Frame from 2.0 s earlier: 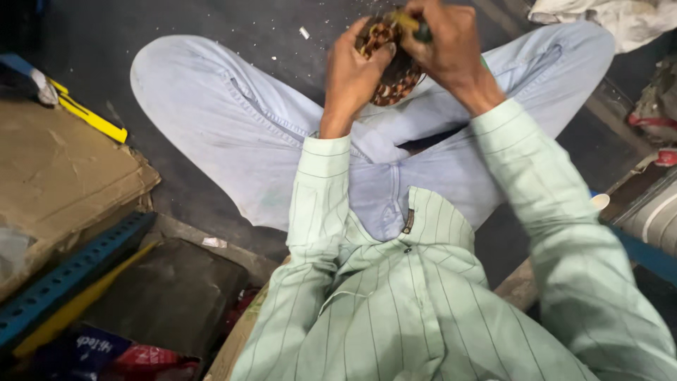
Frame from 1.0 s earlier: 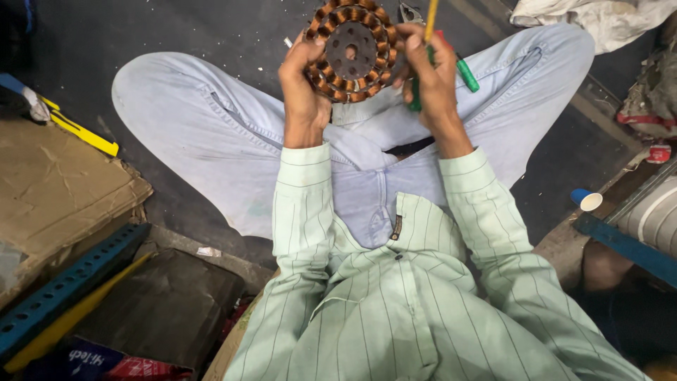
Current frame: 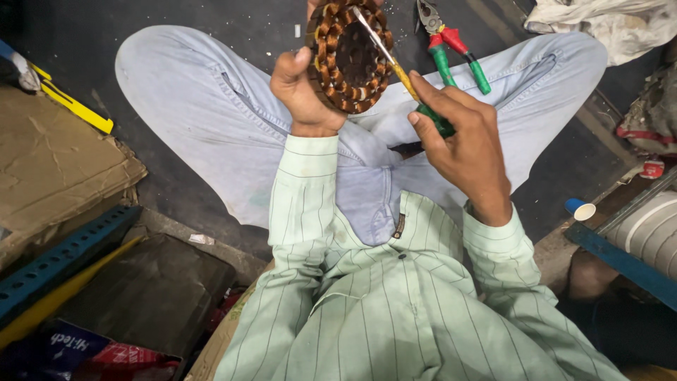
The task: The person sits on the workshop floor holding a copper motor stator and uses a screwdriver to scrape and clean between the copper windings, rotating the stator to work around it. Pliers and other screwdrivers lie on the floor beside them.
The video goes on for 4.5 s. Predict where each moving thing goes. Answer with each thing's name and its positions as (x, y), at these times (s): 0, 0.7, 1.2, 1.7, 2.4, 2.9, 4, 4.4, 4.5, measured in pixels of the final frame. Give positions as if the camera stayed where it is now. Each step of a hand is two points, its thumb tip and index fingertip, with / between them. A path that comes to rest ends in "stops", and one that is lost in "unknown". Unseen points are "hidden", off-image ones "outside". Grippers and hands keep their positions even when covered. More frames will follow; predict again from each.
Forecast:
copper-wound motor stator: (351, 55) (334, 52) (353, 59) (363, 66) (363, 70) (366, 74) (367, 72) (359, 64) (359, 64)
green and yellow screwdriver: (402, 74) (358, 77) (436, 26) (409, 11) (403, 34) (387, 36) (403, 37) (423, 20) (417, 23)
left hand: (302, 58)/outside (316, 66)/outside (325, 77)/outside (351, 93)/(379, 2) (353, 86)/outside (360, 81)/outside (359, 78)/outside (343, 69)/outside (346, 71)/outside
right hand: (412, 116)/(413, 72) (362, 115)/(373, 77) (398, 49)/(405, 40) (388, 31)/(397, 31) (389, 39)/(396, 30) (386, 47)/(397, 34) (388, 40)/(402, 32) (402, 41)/(415, 23) (393, 42)/(409, 25)

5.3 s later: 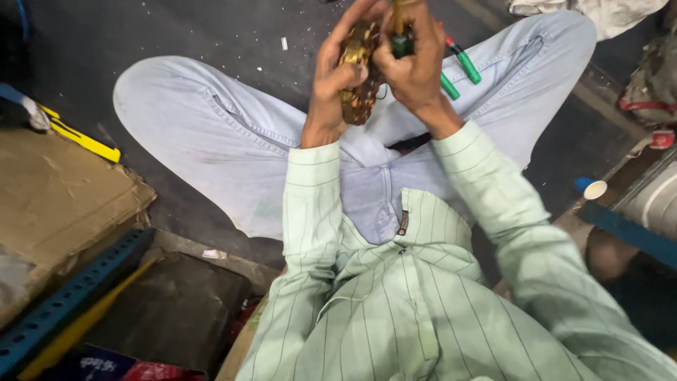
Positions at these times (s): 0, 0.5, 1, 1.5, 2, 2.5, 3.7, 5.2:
copper-wound motor stator: (361, 72) (348, 71) (354, 73) (351, 69) (342, 55) (345, 54) (313, 52) (326, 65)
green and yellow screwdriver: (399, 21) (409, 11) (395, 22) (434, 1) (397, 32) outside (350, 69) (377, 64)
left hand: (355, 79)/(368, 6) (331, 80)/outside (351, 86)/(362, 1) (334, 76)/outside (288, 63)/outside (283, 65)/outside (281, 54)/outside (316, 62)/outside
right hand: (380, 45)/(390, 30) (377, 36)/(392, 20) (376, 41)/(392, 32) (399, 23)/(416, 12) (387, 43)/(390, 35) (409, 22)/outside (369, 108)/(365, 81) (403, 94)/(391, 69)

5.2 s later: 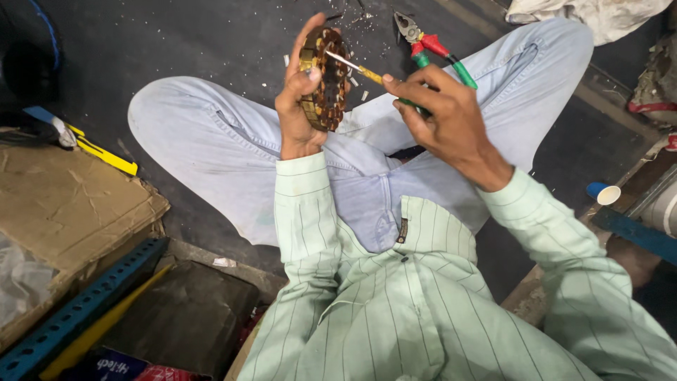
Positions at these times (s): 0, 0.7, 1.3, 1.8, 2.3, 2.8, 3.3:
green and yellow screwdriver: (372, 76) (374, 79) (388, 72) (362, 88) (369, 83) (385, 80) (367, 26)
left hand: (314, 77)/(318, 14) (316, 76)/(320, 17) (322, 77)/(331, 16) (312, 70)/(314, 19) (308, 69)/(318, 14) (297, 68)/(314, 14) (323, 76)/(338, 17)
right hand: (400, 104)/(387, 81) (398, 108)/(387, 82) (415, 102)/(404, 76) (378, 119)/(375, 94) (390, 118)/(384, 93) (371, 110)/(374, 89) (353, 53)/(355, 41)

